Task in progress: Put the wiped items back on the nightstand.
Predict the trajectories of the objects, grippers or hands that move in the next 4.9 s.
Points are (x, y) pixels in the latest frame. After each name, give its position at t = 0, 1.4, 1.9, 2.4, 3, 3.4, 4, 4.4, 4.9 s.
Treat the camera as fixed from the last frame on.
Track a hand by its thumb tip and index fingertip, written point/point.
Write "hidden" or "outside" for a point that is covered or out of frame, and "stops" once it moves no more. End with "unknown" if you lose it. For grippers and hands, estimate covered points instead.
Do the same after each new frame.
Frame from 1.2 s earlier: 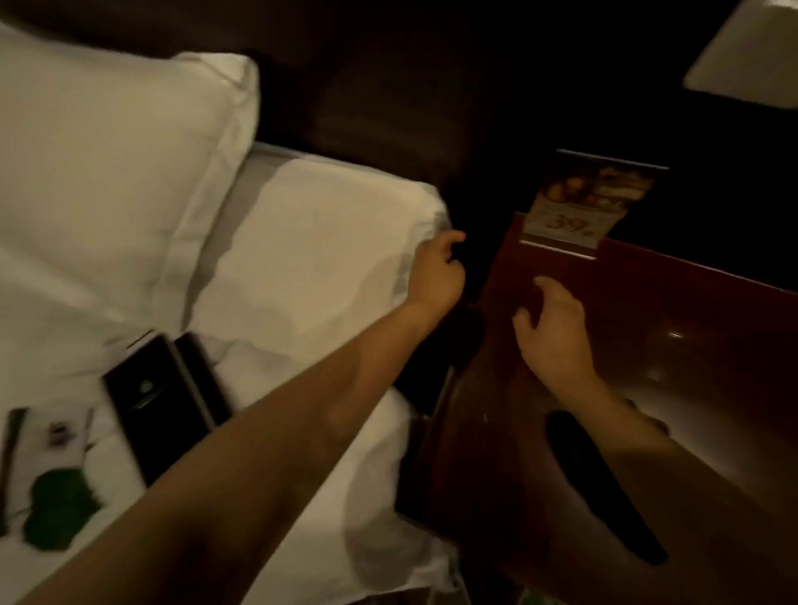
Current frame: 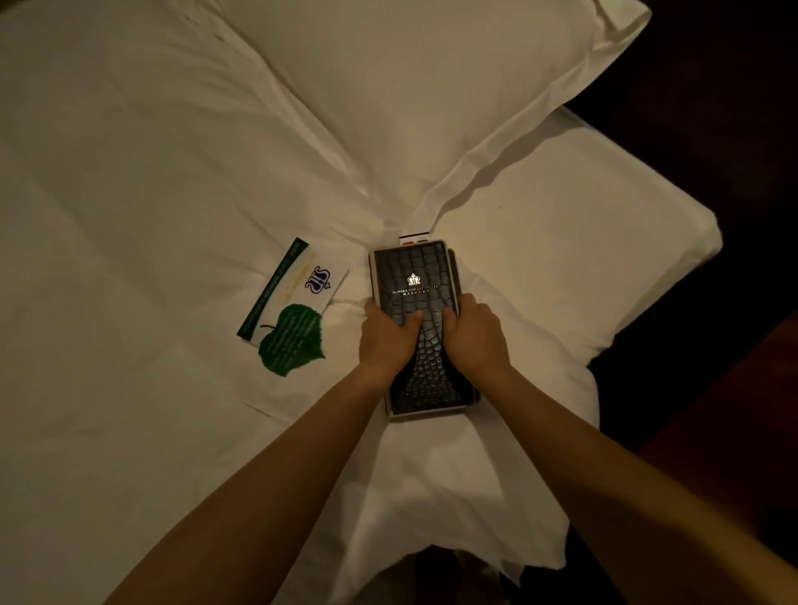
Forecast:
black leather folder: (420, 328) outside outside stops
white card with green leaf: (293, 308) (293, 308) (293, 308) (293, 308) (293, 308) (293, 308) (298, 306) (327, 284) (587, 295)
left hand: (420, 309)/(378, 300) outside outside outside (746, 398)/(728, 371) (494, 319)/(489, 304) (290, 295)/(274, 275) (309, 263)/(306, 255) (577, 266)/(564, 251)
right hand: (448, 304)/(454, 306) outside outside outside outside (583, 338)/(573, 355) (336, 288)/(348, 286) (356, 258)/(364, 259) (648, 285)/(633, 279)

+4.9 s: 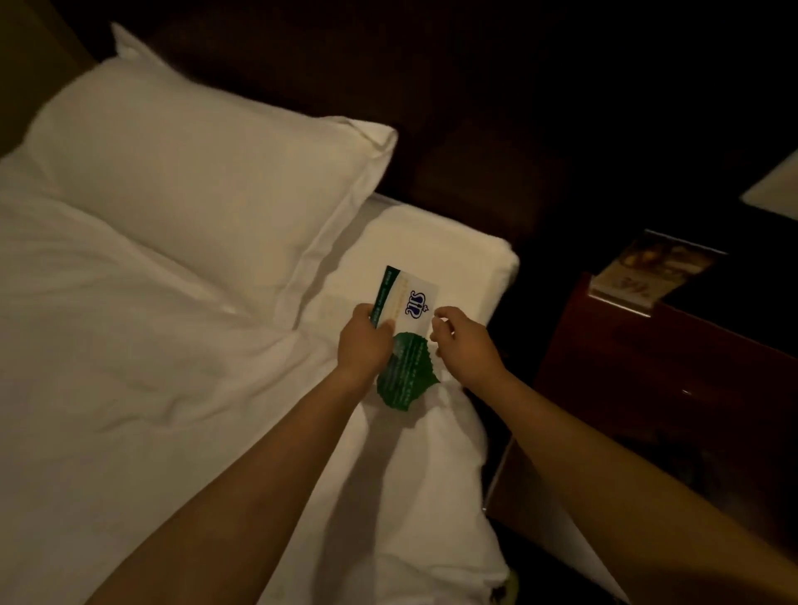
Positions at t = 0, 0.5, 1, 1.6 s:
white card with green leaf: (404, 337) (680, 345) (775, 366) (743, 333)
left hand: (388, 318)/(381, 310) (669, 342)/(660, 339) (724, 354)/(699, 340) (688, 335)/(691, 320)
right hand: (437, 315)/(435, 312) (727, 366)/(734, 364) outside outside

